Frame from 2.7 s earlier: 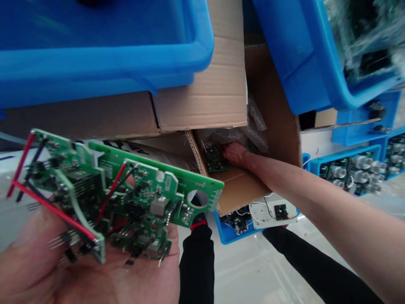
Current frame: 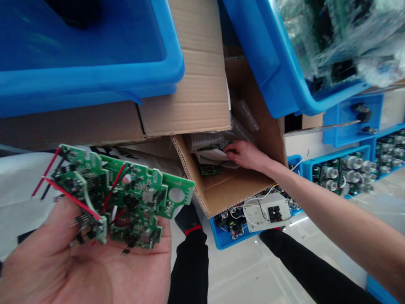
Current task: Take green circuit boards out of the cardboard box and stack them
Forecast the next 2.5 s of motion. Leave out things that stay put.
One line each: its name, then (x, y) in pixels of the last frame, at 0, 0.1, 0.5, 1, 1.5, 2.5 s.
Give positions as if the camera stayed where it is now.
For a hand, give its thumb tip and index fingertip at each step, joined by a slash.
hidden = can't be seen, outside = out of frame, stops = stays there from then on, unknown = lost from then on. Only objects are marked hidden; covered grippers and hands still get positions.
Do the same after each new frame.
stack of green circuit boards with wires: hidden hidden hidden hidden (220, 202) (285, 213)
small green circuit board: hidden hidden (213, 158) (221, 145) (241, 171) hidden
white packing sheet: (214, 155) (214, 155) (214, 170) (212, 154) stops
right hand: (231, 154)/(224, 153) (231, 154)/(224, 154) (227, 167)/(220, 167) (224, 144)/(217, 137) (259, 172)/(245, 171) (339, 206)/(308, 172)

